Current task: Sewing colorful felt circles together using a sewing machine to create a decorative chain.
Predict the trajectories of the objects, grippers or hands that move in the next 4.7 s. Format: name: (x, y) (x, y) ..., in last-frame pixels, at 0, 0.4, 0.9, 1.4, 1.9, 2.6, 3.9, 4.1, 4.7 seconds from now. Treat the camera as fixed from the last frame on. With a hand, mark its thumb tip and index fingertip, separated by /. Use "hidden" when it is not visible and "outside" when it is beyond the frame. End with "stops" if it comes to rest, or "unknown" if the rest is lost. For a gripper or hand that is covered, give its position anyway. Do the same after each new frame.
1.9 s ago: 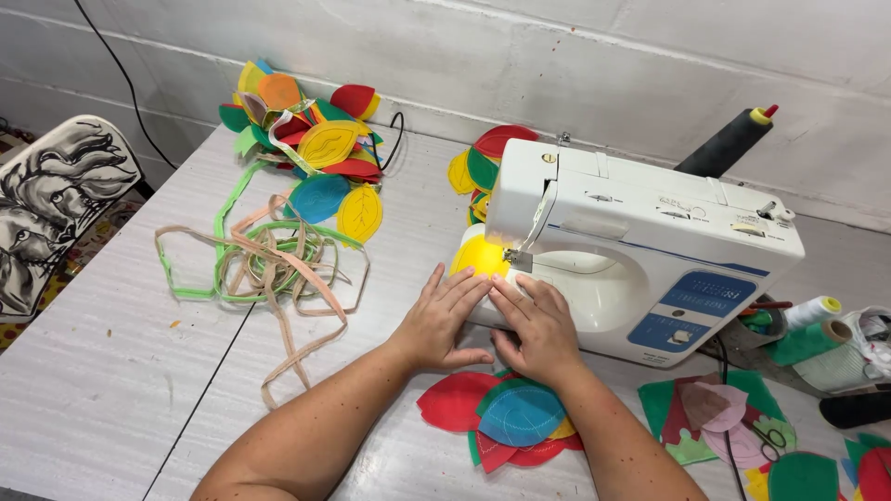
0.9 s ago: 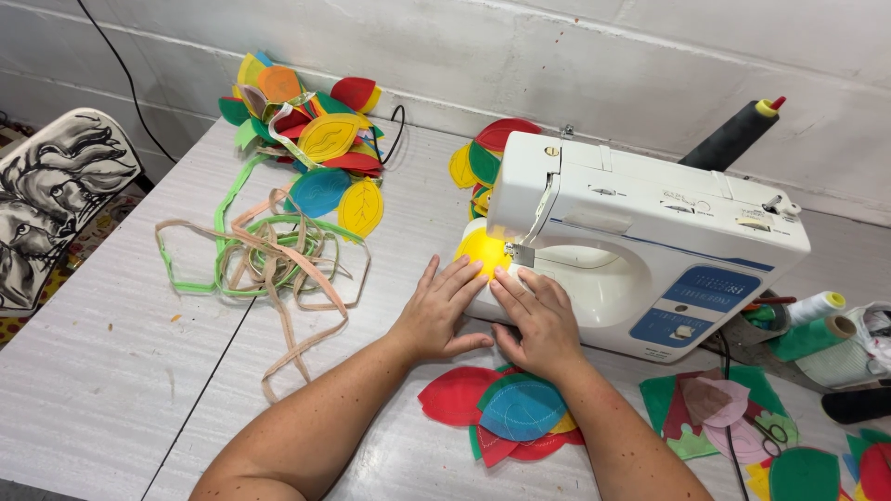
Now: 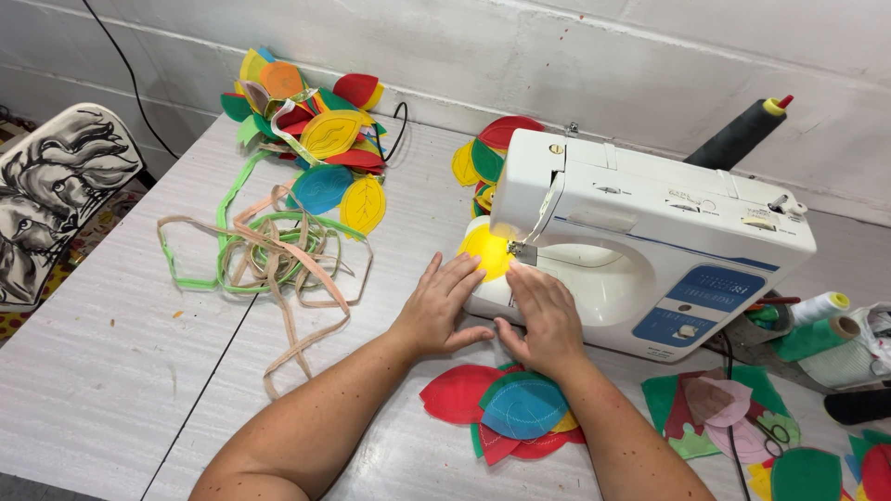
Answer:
right hand: (498, 317)/(506, 273) (496, 317)/(503, 275) (496, 319)/(500, 276) (494, 322)/(495, 278) (495, 322)/(495, 278) (496, 322)/(496, 279) (831, 243)/(828, 224) (787, 237)/(794, 222) (657, 295)/(642, 279)

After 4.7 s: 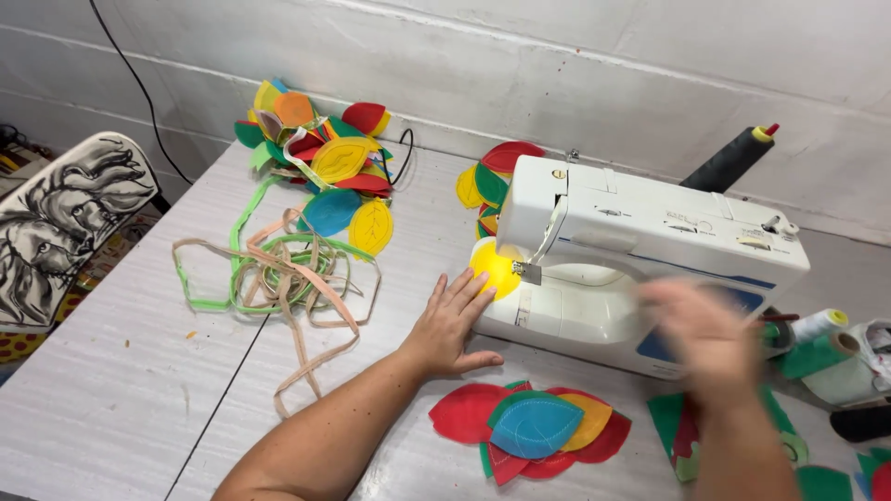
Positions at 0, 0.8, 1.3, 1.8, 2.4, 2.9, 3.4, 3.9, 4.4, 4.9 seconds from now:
yellow felt leaf: (496, 269) (509, 283) (520, 284) (530, 282) (527, 280) stops
chain of sewn multicolored felt leaves: (489, 220) (489, 220) (460, 250) (447, 285) (457, 281) (458, 287) stops
left hand: (500, 361)/(495, 290) (514, 393)/(527, 320) (505, 380)/(502, 304) (509, 370)/(503, 300) (513, 380)/(516, 307) stops
right hand: (659, 310)/(644, 295) (552, 269)/(552, 258) (529, 316)/(535, 292) (538, 279)/(547, 277) (515, 238)/(522, 236) (536, 280)/(542, 270) (527, 280)/(543, 273) (531, 281)/(533, 269) stops

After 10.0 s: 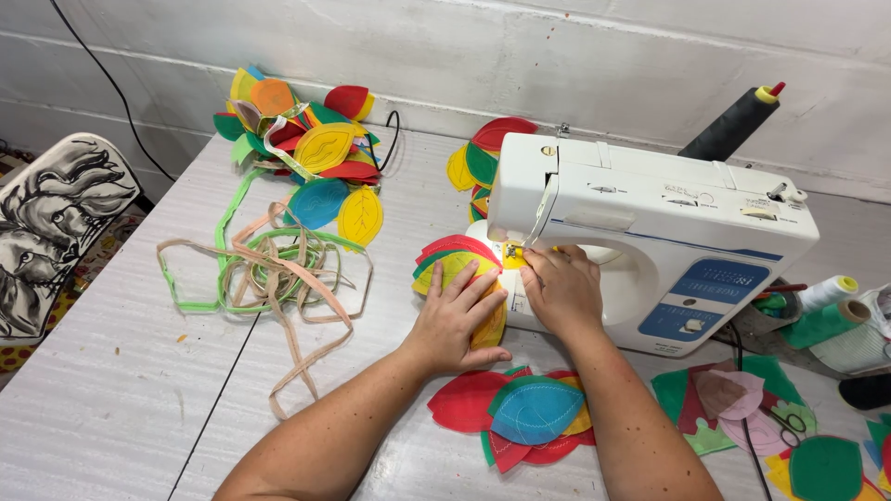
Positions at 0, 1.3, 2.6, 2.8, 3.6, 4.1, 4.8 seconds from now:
yellow felt leaf: (514, 256) (515, 256) (514, 253) (514, 254) (529, 253) (536, 255) (536, 255)
chain of sewn multicolored felt leaves: (458, 278) (456, 272) (455, 258) (456, 257) (466, 272) stops
left hand: (515, 357)/(508, 293) (512, 351)/(501, 288) (507, 340)/(491, 279) (508, 339)/(490, 278) (456, 164)/(467, 168) (494, 127)/(546, 159) (495, 128)/(541, 154)
right hand: (524, 268)/(526, 253) (522, 268)/(528, 252) (520, 268)/(528, 252) (520, 269)/(528, 251) (551, 264)/(549, 248) (785, 228)/(788, 213) (806, 209)/(776, 214)

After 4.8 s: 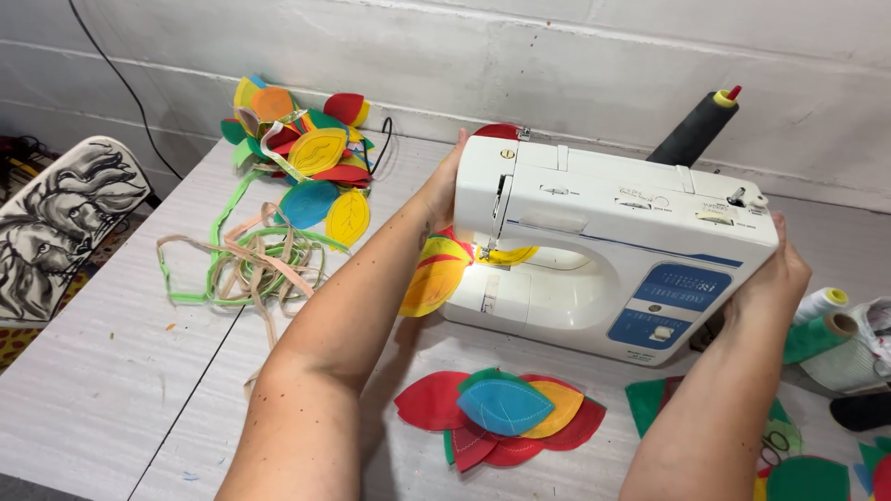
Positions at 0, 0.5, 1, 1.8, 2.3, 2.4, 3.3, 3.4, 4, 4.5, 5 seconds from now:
yellow felt leaf: (508, 255) (508, 255) (504, 270) (485, 289) (483, 288) stops
chain of sewn multicolored felt leaves: (437, 270) (437, 270) (437, 270) (428, 245) (385, 241) stops
left hand: (460, 128)/(511, 154) (478, 136)/(512, 153) (433, 167)/(443, 173) (467, 120)/(514, 158) (448, 218)/(449, 221) (459, 262)/(452, 226) (480, 325)/(468, 278) (481, 323)/(468, 278) (485, 325)/(468, 277) (483, 328)/(469, 281) (489, 336)/(469, 291)
right hand: (777, 212)/(751, 218) (619, 287)/(600, 288) (496, 306)/(511, 261) (508, 305)/(504, 290) (524, 283)/(515, 262) (522, 288)/(513, 262) (516, 297)/(504, 280) stops

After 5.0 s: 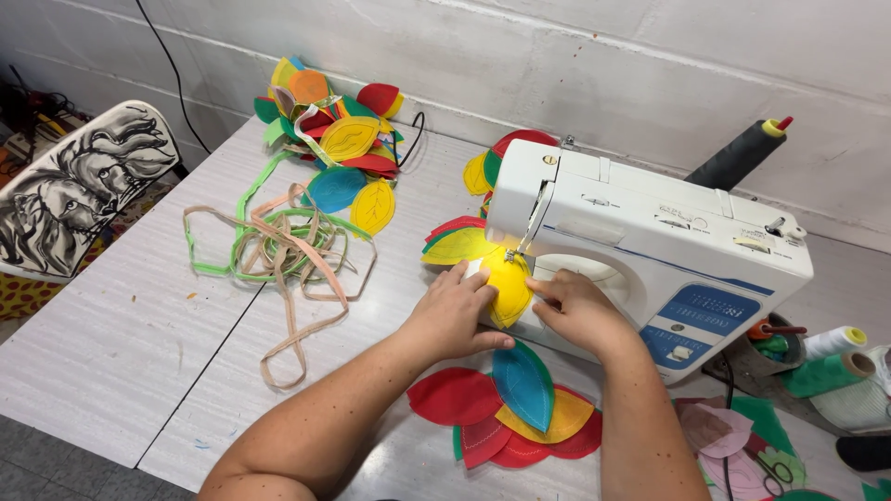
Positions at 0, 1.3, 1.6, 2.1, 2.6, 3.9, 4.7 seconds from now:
left hand: (512, 340)/(494, 293) (505, 331)/(493, 296) (504, 333)/(493, 295) (495, 342)/(492, 293) (494, 346)/(492, 288) stops
right hand: (538, 305)/(529, 287) (531, 314)/(526, 293) (529, 317)/(526, 297) (529, 318)/(524, 294) (528, 317)/(524, 293) (528, 324)/(527, 295) (530, 324)/(528, 298)

